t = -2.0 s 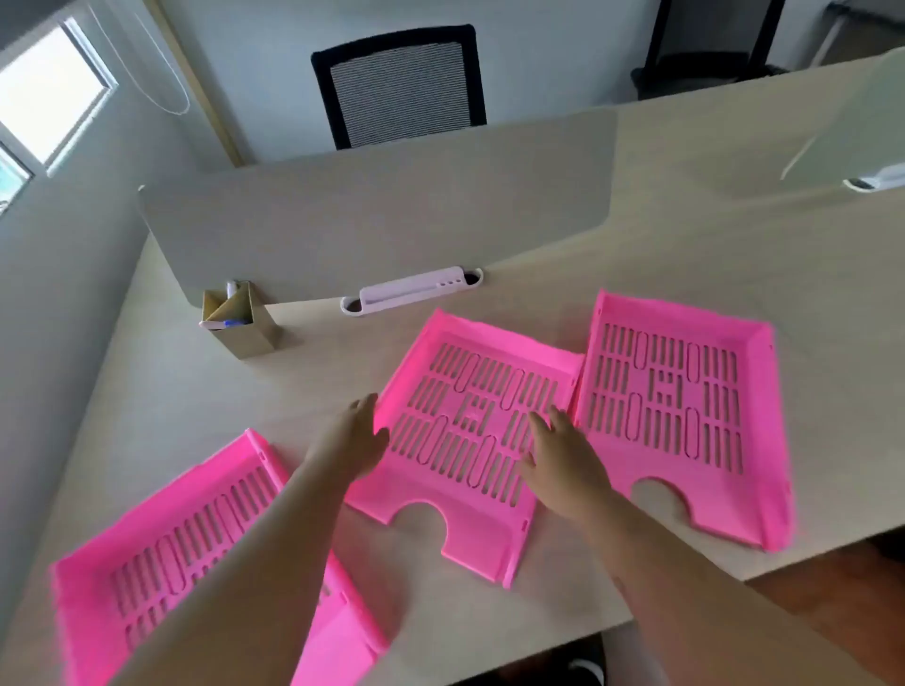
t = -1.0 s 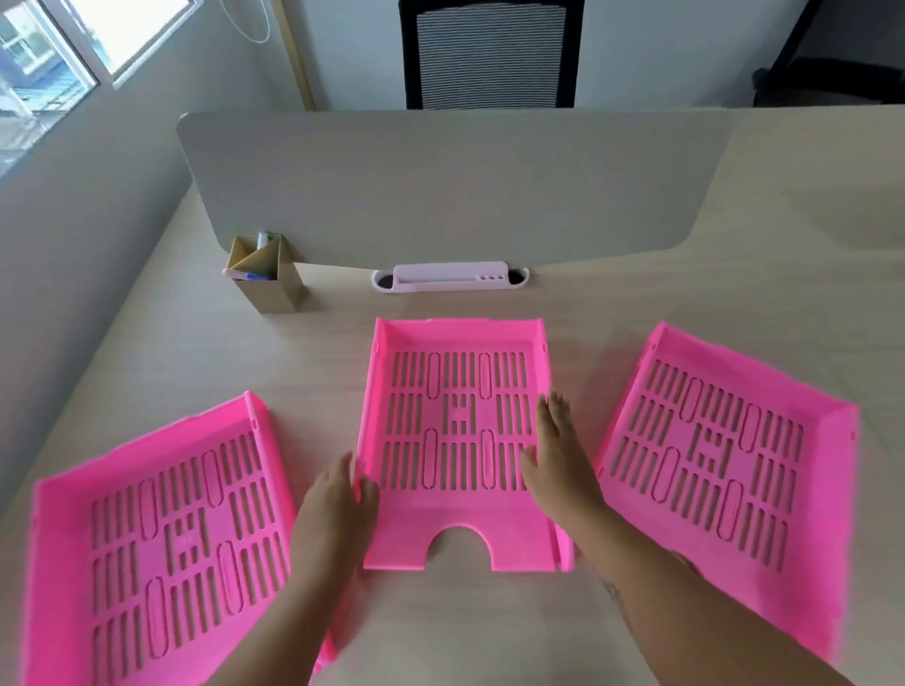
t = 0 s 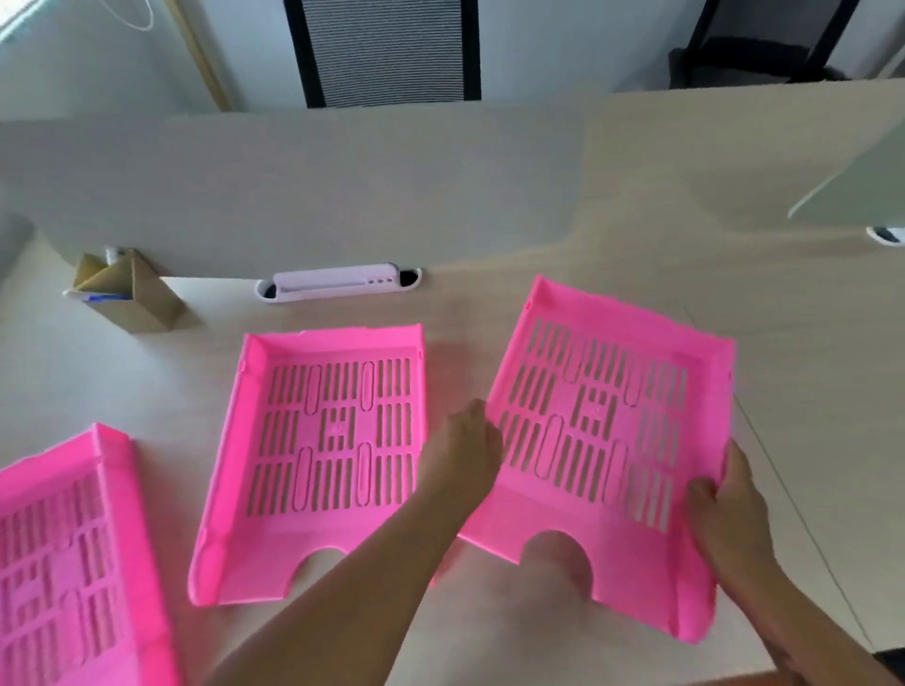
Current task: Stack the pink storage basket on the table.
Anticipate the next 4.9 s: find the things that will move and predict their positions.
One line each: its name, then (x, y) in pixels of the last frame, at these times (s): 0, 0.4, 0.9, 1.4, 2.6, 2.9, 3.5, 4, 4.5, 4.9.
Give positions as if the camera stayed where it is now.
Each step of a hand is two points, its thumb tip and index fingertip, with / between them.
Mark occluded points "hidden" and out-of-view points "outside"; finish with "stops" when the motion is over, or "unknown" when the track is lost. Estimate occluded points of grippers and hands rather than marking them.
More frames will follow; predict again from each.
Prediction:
pink slotted storage basket: (594, 431) (348, 415) (309, 422) (294, 423) (328, 515) stops
pink slotted storage basket: (35, 594) (35, 594) (35, 594) (35, 594) (13, 615) outside (333, 371) (339, 379) (339, 383) (338, 387)
left hand: (483, 417)/(482, 427) (217, 455)/(222, 471) (186, 456)/(199, 469) (186, 459)/(213, 465) outside outside (165, 436)/(181, 447) (184, 445)/(205, 452) (195, 463)/(222, 468) (193, 483)/(226, 476)
right hand: (705, 488)/(707, 444) (458, 418)/(465, 369) (417, 407)/(428, 364) (395, 424)/(418, 377) (118, 585)/(121, 559) (108, 477)/(107, 457) (436, 394)/(425, 372) (438, 390)/(439, 367) (440, 397)/(439, 369) (440, 404)/(443, 372)

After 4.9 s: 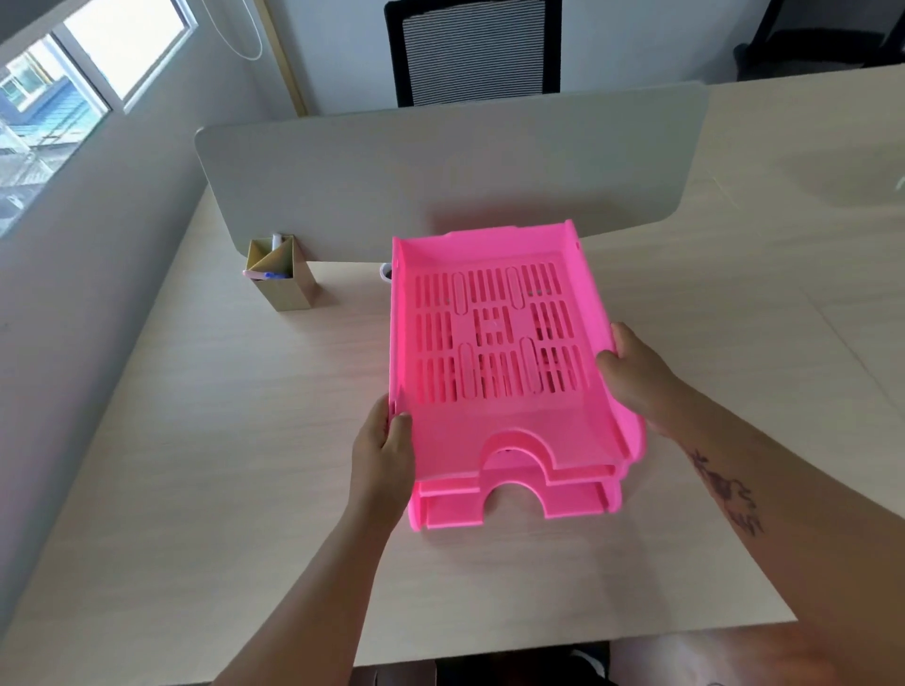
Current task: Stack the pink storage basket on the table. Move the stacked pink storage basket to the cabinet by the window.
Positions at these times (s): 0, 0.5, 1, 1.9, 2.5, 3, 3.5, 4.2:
pink slotted storage basket: (515, 478) (515, 478) (513, 471) outside hidden hidden hidden hidden
pink slotted storage basket: (515, 444) (515, 444) (512, 437) outside hidden hidden hidden hidden
pink slotted storage basket: (495, 342) (495, 340) (495, 334) outside hidden hidden hidden hidden
left hand: (402, 411)/(424, 408) (416, 441)/(420, 427) (417, 426)/(433, 429) unknown
right hand: (603, 349)/(595, 325) (601, 424)/(599, 409) (589, 410)/(574, 416) (171, 603)/(140, 607) unknown

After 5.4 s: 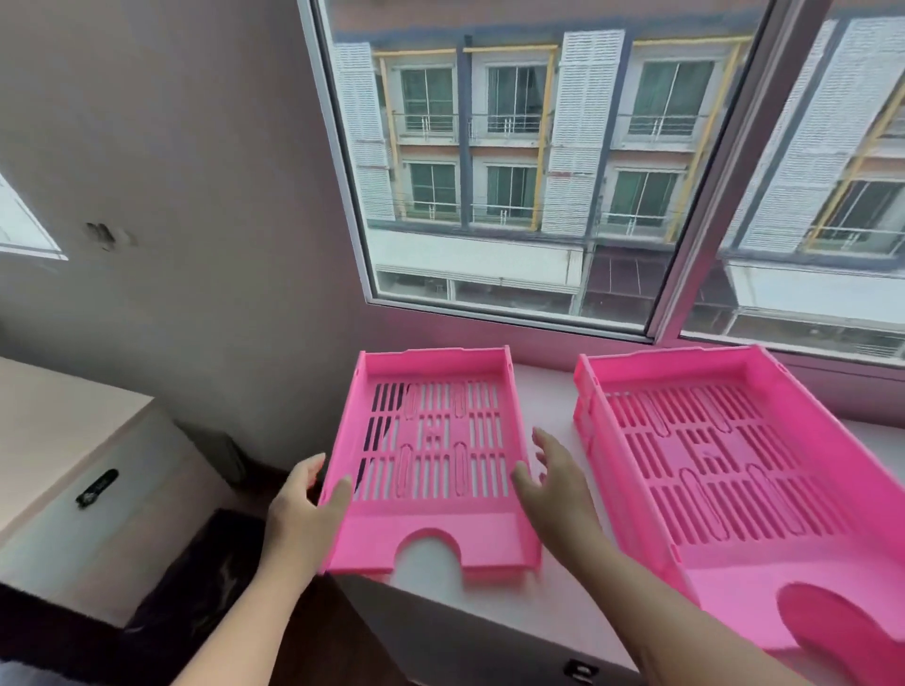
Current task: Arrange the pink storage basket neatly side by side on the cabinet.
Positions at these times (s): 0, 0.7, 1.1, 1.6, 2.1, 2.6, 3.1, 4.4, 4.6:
pink slotted storage basket: (714, 467) (706, 471) (688, 450) (708, 443) outside outside outside (891, 513) (891, 513)
pink slotted storage basket: (433, 448) (463, 442) stops
left hand: (345, 482)/(329, 460) (654, 487)/(632, 474) (612, 435)/(631, 447) (622, 417)/(613, 440) (876, 478)/(848, 467) outside/(869, 479) (887, 549)/(813, 486) (806, 541)/(732, 468) (681, 519)/(627, 460)
right hand: (517, 464)/(534, 424) (897, 481)/(886, 443) (869, 505)/(829, 467) (892, 515)/(859, 477) outside outside outside (873, 538)/(868, 499) (798, 530)/(802, 479)

